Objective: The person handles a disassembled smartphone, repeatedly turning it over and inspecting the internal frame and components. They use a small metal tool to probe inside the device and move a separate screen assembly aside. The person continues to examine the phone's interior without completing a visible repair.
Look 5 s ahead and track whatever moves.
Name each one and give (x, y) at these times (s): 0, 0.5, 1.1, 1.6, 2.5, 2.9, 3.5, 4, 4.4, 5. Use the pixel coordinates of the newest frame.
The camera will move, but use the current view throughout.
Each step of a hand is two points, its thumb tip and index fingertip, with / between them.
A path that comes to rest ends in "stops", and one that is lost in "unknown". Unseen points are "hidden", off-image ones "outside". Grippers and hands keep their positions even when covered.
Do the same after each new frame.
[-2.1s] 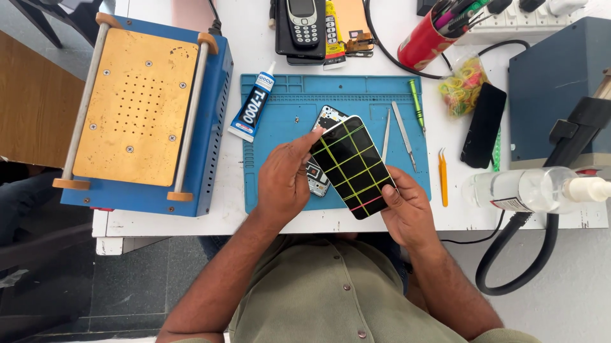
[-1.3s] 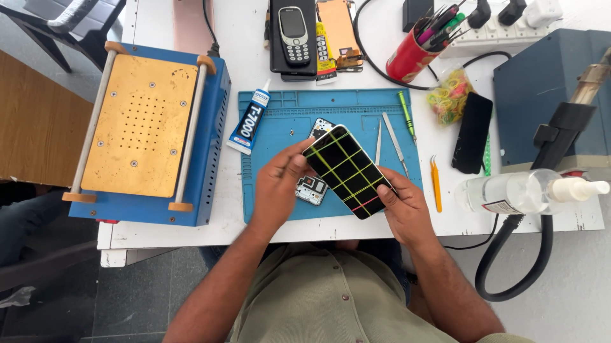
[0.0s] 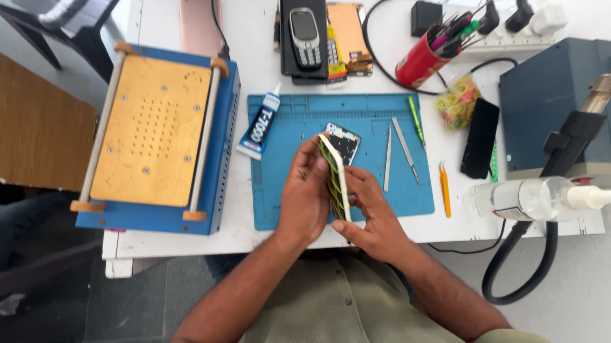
phone wrapped in yellow rubber bands: (336, 183) (382, 145) (248, 16) (238, 19) (260, 46) stops
tiny dark phone component: (303, 136) (303, 136) (303, 136) (303, 136) (303, 136) (301, 137) (334, 173) (353, 193) stops
left hand: (322, 157)/(325, 136) (318, 213)/(316, 180) (300, 219)/(307, 202) (301, 219)/(308, 203) (308, 229)/(317, 216) (304, 142)/(299, 133) (334, 171)/(336, 172) (352, 192)/(352, 199) (356, 202)/(358, 193) (351, 202)/(353, 195)
right hand: (336, 223)/(338, 169) (385, 165)/(376, 113) (236, 44)/(252, 0) (224, 36)/(247, 18) (387, 180)/(384, 165) (389, 188)/(388, 175) (393, 189)/(391, 177) (363, 199)/(364, 189) (365, 200)/(367, 194) (361, 204)/(361, 196)

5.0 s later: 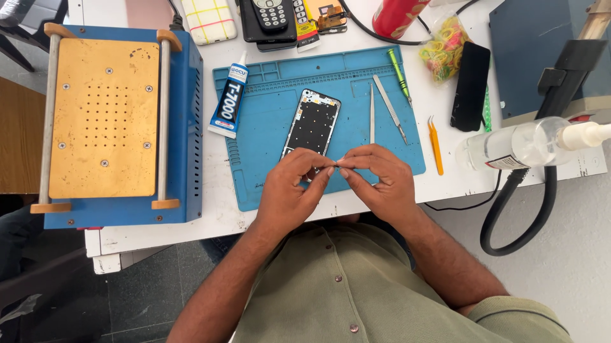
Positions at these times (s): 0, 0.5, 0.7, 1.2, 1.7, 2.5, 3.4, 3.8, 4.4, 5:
disassembled smartphone frame: (311, 132) (311, 132) (311, 132) (311, 134) (300, 127) (309, 132) (303, 131) (296, 129) stops
left hand: (330, 171)/(333, 163) (332, 171)/(334, 165) (328, 169)/(328, 164) (326, 178)/(295, 133) (299, 162)/(268, 117) (313, 185)/(312, 146) (319, 184)/(315, 149) (313, 177)/(309, 147) (317, 178)/(310, 149) (318, 176)/(314, 159)
right hand: (343, 172)/(341, 164) (345, 169)/(344, 163) (344, 165)/(341, 152) (349, 164)/(346, 156) (355, 163)/(350, 153) (320, 198)/(323, 186) (329, 187)/(335, 179) stops

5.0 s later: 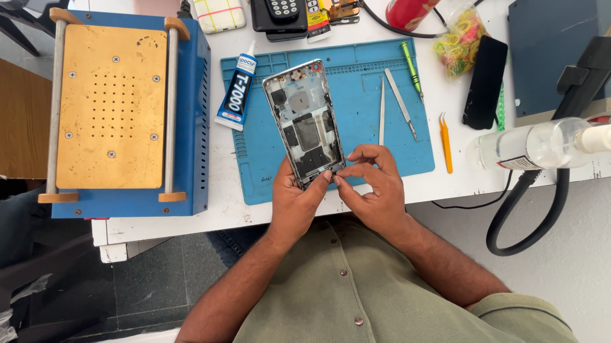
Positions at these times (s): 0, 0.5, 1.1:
right hand: (337, 181)/(341, 174) (334, 182)/(337, 174) (332, 166)/(347, 144)

